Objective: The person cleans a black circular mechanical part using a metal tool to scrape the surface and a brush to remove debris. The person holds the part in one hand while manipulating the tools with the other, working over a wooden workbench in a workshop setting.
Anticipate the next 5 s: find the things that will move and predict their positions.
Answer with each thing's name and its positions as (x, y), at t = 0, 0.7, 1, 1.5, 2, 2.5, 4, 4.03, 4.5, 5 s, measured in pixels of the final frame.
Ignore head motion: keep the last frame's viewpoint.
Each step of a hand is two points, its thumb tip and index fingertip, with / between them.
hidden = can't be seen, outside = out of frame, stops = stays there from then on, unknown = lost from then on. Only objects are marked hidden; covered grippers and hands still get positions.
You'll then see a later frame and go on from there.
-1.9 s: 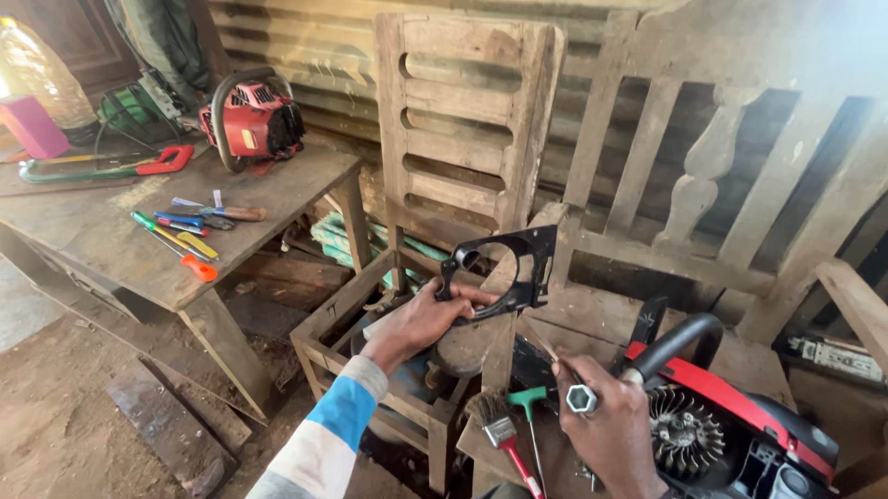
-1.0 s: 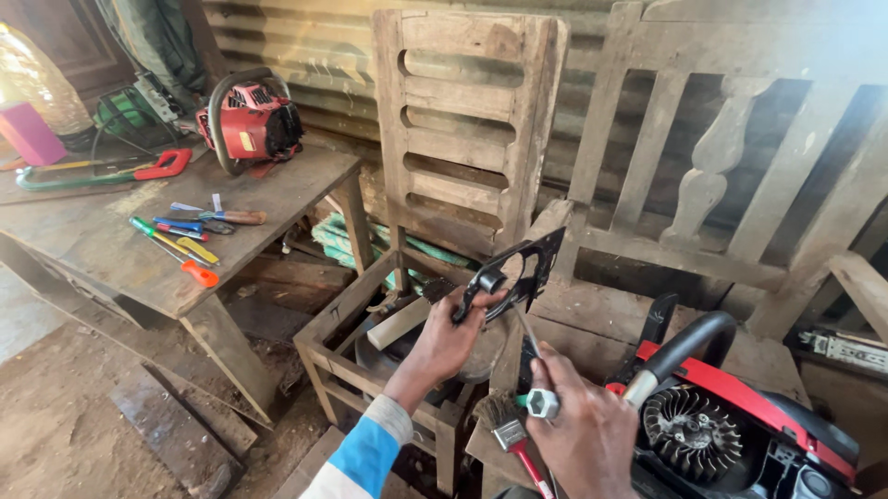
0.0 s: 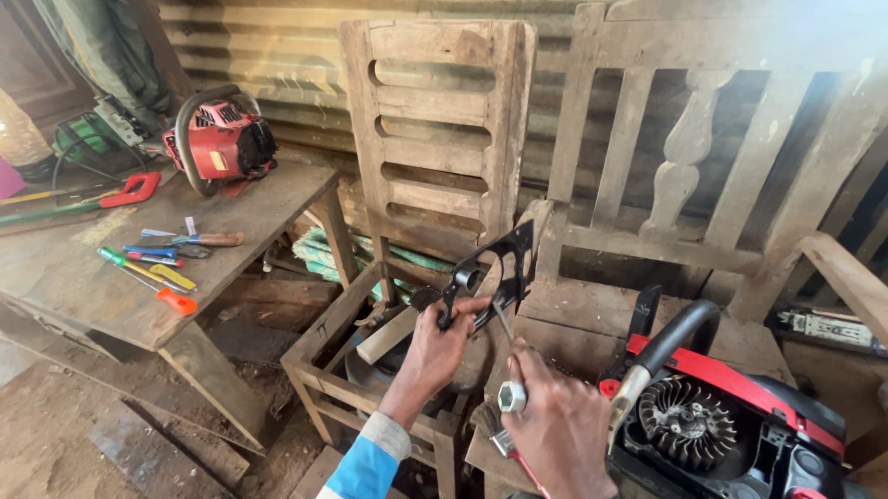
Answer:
metal socket wrench with screwdriver blade: (511, 349) (518, 351) (518, 348) (525, 352) (519, 358) (526, 346) (545, 337) (548, 332) (549, 338) (551, 346)
right hand: (513, 382)/(518, 349) (520, 365)/(527, 347) (518, 364)/(526, 344) (530, 373)/(535, 348) (523, 377)/(527, 354) (532, 370)/(533, 335) (545, 346)/(551, 343) (545, 345)/(552, 343) (548, 344)/(545, 343) (548, 351)/(548, 341)

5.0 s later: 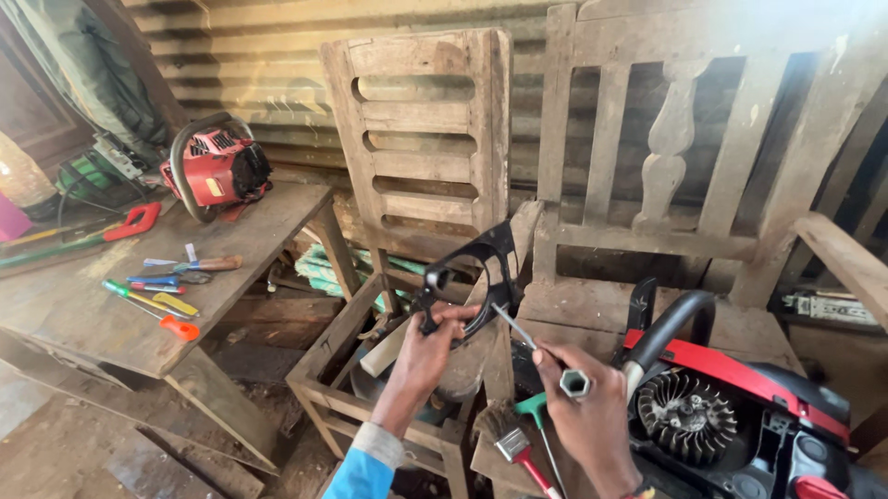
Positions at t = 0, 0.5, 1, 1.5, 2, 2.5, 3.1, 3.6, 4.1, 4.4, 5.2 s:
metal socket wrench with screwdriver blade: (540, 351) (526, 370) (538, 367) (537, 363) (548, 352) (548, 350) (541, 358) (540, 356) (542, 351) (542, 348) (548, 344)
right hand: (537, 357)/(537, 346) (530, 380)/(527, 362) (543, 377)/(540, 358) (539, 372)/(538, 353) (556, 363)/(553, 351) (552, 359)/(551, 342) (544, 365)/(543, 350) (545, 365)/(543, 348) (544, 358)/(543, 342) (547, 357)/(546, 343) (553, 357)/(550, 340)

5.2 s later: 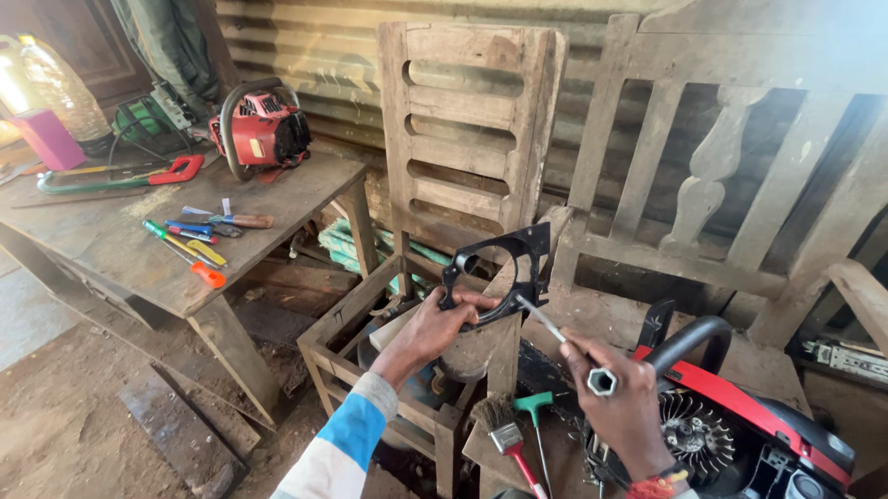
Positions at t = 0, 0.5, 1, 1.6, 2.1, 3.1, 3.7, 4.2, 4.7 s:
black plastic ring-shaped chainsaw cover: (498, 273) (492, 272) (494, 265) (507, 270) (510, 269) (513, 271) stops
left hand: (472, 306)/(492, 308) (469, 306)/(490, 306) (482, 315)/(485, 290) (480, 306)/(505, 297) stops
right hand: (566, 353)/(565, 336) (560, 351)/(560, 333) (558, 342)/(561, 332) (576, 342)/(567, 331) stops

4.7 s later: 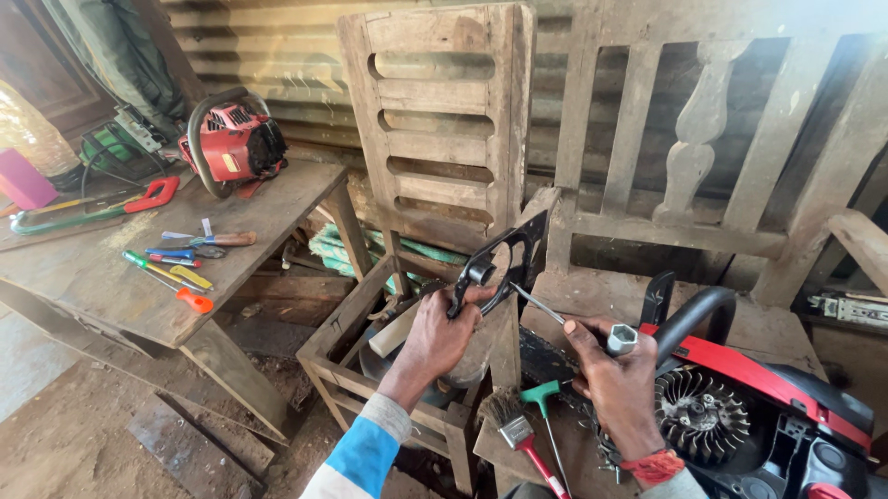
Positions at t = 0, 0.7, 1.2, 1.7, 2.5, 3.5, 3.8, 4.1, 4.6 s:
black plastic ring-shaped chainsaw cover: (501, 265) (499, 265) (495, 265) (497, 263) (490, 259) (483, 267) (480, 261) (487, 260) (490, 258)
metal socket wrench with screwdriver blade: (566, 322) (566, 323) (562, 325) (561, 325) (554, 333) (544, 359) (525, 355) (531, 354) (538, 352)
left hand: (473, 310)/(490, 291) (475, 310)/(490, 289) (472, 308)/(489, 289) (470, 306)/(490, 289) (464, 305)/(485, 289) (450, 284)/(451, 276) (478, 291)/(456, 280) stops
right hand: (569, 325)/(566, 328) (569, 329)/(564, 331) (565, 332)/(565, 332) (562, 331)/(560, 334) (553, 335)/(555, 333) (545, 372)/(540, 356) (527, 373)/(523, 347) (536, 367)/(536, 350) (540, 360)/(538, 341)

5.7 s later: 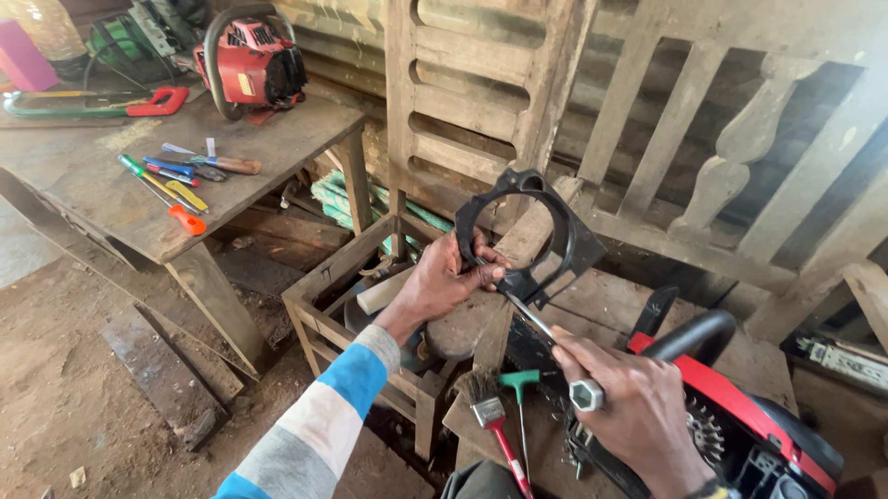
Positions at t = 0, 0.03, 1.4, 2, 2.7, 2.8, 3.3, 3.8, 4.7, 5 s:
black plastic ring-shaped chainsaw cover: (524, 237) (526, 240) (525, 237) (526, 238) (527, 240) (528, 239) (523, 235) (520, 240) (520, 204) (538, 234)
metal socket wrench with screwdriver blade: (552, 342) (555, 344) (562, 347) (577, 309) (579, 302) (581, 308) (622, 304) (592, 314) (600, 325) (556, 322)
left hand: (500, 269)/(482, 249) (500, 270)/(483, 250) (500, 268)/(484, 251) (502, 268)/(485, 251) (501, 270)/(487, 252) (502, 271)/(486, 255) (501, 267)/(478, 253) (503, 273)/(489, 249) (481, 221)/(464, 172) (495, 257)/(492, 229)
right hand: (562, 357)/(560, 337) (563, 356)/(561, 337) (561, 357)/(563, 338) (577, 319)/(573, 305) (578, 316)/(569, 294) (581, 319)/(575, 300) (628, 310)/(622, 304) (595, 321)/(597, 311) (602, 328)/(603, 316) (557, 328)/(562, 315)

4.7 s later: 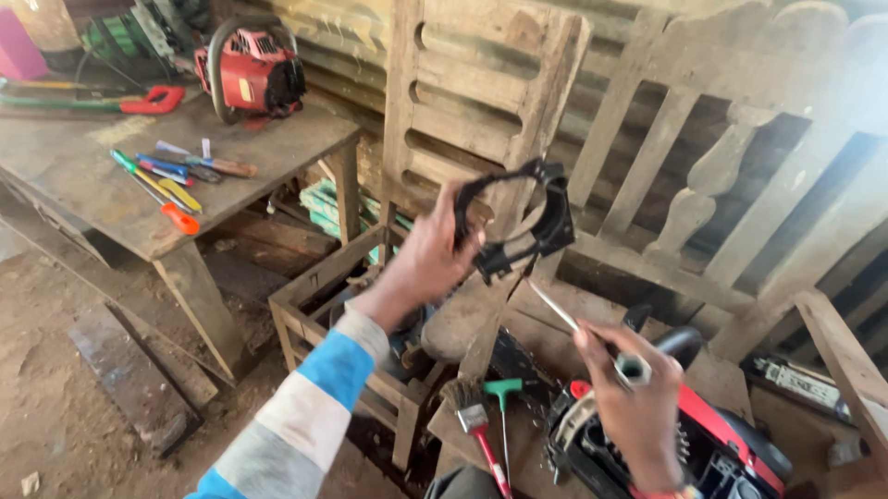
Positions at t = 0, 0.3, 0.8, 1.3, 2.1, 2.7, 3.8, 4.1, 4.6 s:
black plastic ring-shaped chainsaw cover: (513, 219) (529, 247) (531, 244) (537, 251) (541, 250) (531, 244) stops
metal socket wrench with screwdriver blade: (581, 333) (541, 329) (546, 327) (516, 334) (527, 329) (540, 326) (550, 325) (541, 328) (541, 336)
left hand: (477, 233)/(464, 187) (488, 266)/(487, 241) (489, 299)/(489, 250) (477, 298)/(482, 236) (483, 295)/(494, 239) (487, 294)/(493, 241) (491, 292)/(493, 234) (486, 293)/(499, 250) (488, 293)/(500, 251)
right hand: (583, 335)/(584, 325) (543, 334)/(547, 323) (543, 333)/(547, 322) (517, 346)/(515, 335) (524, 330)/(525, 326) (538, 333)/(542, 323) (544, 322)/(547, 331) (540, 328)/(533, 325) (531, 331)/(531, 335)

